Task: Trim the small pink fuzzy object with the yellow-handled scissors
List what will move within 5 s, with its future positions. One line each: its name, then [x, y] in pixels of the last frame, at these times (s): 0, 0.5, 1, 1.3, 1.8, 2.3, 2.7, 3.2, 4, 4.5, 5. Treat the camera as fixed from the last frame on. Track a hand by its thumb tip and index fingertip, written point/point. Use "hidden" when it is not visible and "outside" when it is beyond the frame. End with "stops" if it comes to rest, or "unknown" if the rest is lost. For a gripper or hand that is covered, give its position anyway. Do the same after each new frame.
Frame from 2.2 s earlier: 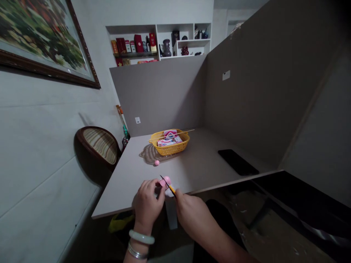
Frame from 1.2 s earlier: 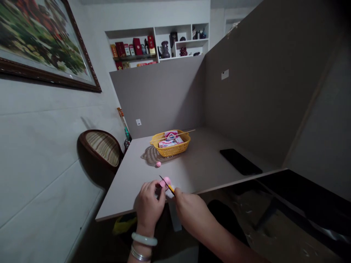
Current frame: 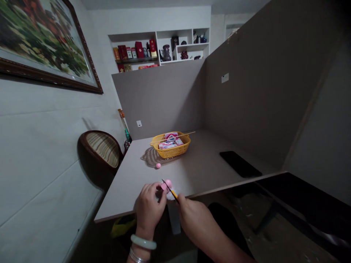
yellow-handled scissors: [172, 192] [171, 190] [170, 190] [175, 196] [172, 190] [171, 190] [173, 193] [171, 191] [177, 198] [175, 195] [182, 204]
right hand: [184, 207]/[179, 210] [183, 205]/[179, 207] [184, 204]/[179, 206] [187, 210]/[182, 212] [181, 203]/[178, 206] [182, 204]/[178, 206] [187, 209]/[180, 211] [183, 206]/[177, 208] [186, 211]/[181, 214] [184, 208]/[182, 213] [193, 219]/[191, 226]

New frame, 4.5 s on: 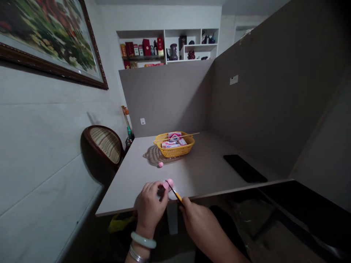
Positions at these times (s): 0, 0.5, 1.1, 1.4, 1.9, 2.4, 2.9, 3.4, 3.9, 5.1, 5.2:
yellow-handled scissors: [177, 194] [183, 204] [188, 207] [186, 205] [180, 199] [183, 203] [184, 203] [182, 201] [182, 199] [178, 196] [179, 198]
right hand: [186, 209]/[183, 214] [194, 220]/[192, 227] [199, 223]/[196, 231] [197, 220]/[194, 227] [190, 213]/[185, 215] [193, 217]/[188, 221] [195, 218]/[190, 222] [192, 214]/[189, 220] [193, 214]/[187, 215] [187, 209]/[183, 213] [189, 213]/[184, 216]

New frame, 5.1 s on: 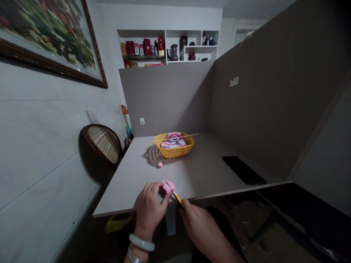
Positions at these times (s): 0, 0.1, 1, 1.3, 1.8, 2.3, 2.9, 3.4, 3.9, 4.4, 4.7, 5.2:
yellow-handled scissors: [177, 197] [178, 198] [193, 197] [182, 198] [176, 194] [176, 193] [181, 201] [179, 197] [177, 194] [178, 196] [181, 201] [181, 200]
right hand: [186, 210]/[182, 214] [188, 214]/[183, 217] [198, 213]/[197, 221] [190, 211]/[186, 217] [184, 206]/[182, 212] [186, 208]/[183, 213] [191, 213]/[186, 219] [189, 210]/[185, 216] [185, 208]/[182, 212] [186, 209]/[183, 214] [190, 215]/[186, 221] [190, 213]/[187, 219]

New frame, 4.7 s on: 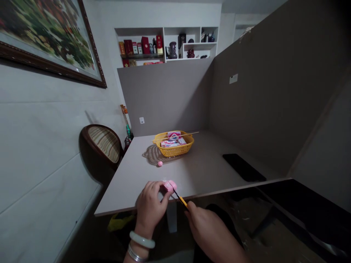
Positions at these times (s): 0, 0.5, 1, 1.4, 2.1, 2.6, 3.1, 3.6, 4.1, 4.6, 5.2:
yellow-handled scissors: [181, 199] [181, 197] [182, 200] [184, 202] [181, 198] [181, 199] [182, 200] [190, 200] [191, 204] [190, 213] [195, 202]
left hand: [169, 189]/[166, 186] [169, 189]/[165, 186] [169, 189]/[165, 186] [169, 189]/[164, 186] [166, 187]/[165, 186] [168, 188]/[165, 187] [167, 188]/[163, 186] [167, 192]/[165, 187] [149, 202]/[153, 209] [157, 220]/[159, 210] [166, 194]/[166, 178]
right hand: [190, 211]/[186, 217] [190, 210]/[187, 216] [195, 218]/[191, 223] [192, 217]/[190, 224] [190, 212]/[188, 219] [190, 214]/[186, 220] [192, 215]/[191, 224] [197, 214]/[197, 224] [196, 221]/[200, 233] [195, 230]/[197, 241] [199, 218]/[202, 230]

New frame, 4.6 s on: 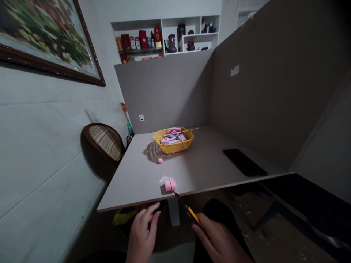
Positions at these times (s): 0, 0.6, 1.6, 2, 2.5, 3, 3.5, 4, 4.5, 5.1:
yellow-handled scissors: [189, 210] [195, 199] [179, 193] [177, 191] [177, 192] [179, 200] [180, 198] [178, 193] [175, 190] [175, 190]
left hand: [157, 217]/[159, 207] [165, 191]/[165, 176] [168, 185]/[164, 182] [166, 184]/[163, 183] [168, 185]/[164, 183] [169, 186]/[165, 183] [169, 186]/[165, 182] [167, 183]/[164, 180] [166, 182]/[163, 181] [164, 182]/[162, 182]
right hand: [194, 226]/[196, 237] [199, 214]/[202, 226] [187, 208]/[181, 210] [186, 206]/[181, 206] [185, 208]/[180, 208] [190, 218]/[185, 222] [188, 213]/[185, 219] [187, 206]/[182, 210] [185, 205]/[181, 207] [185, 205]/[180, 206]

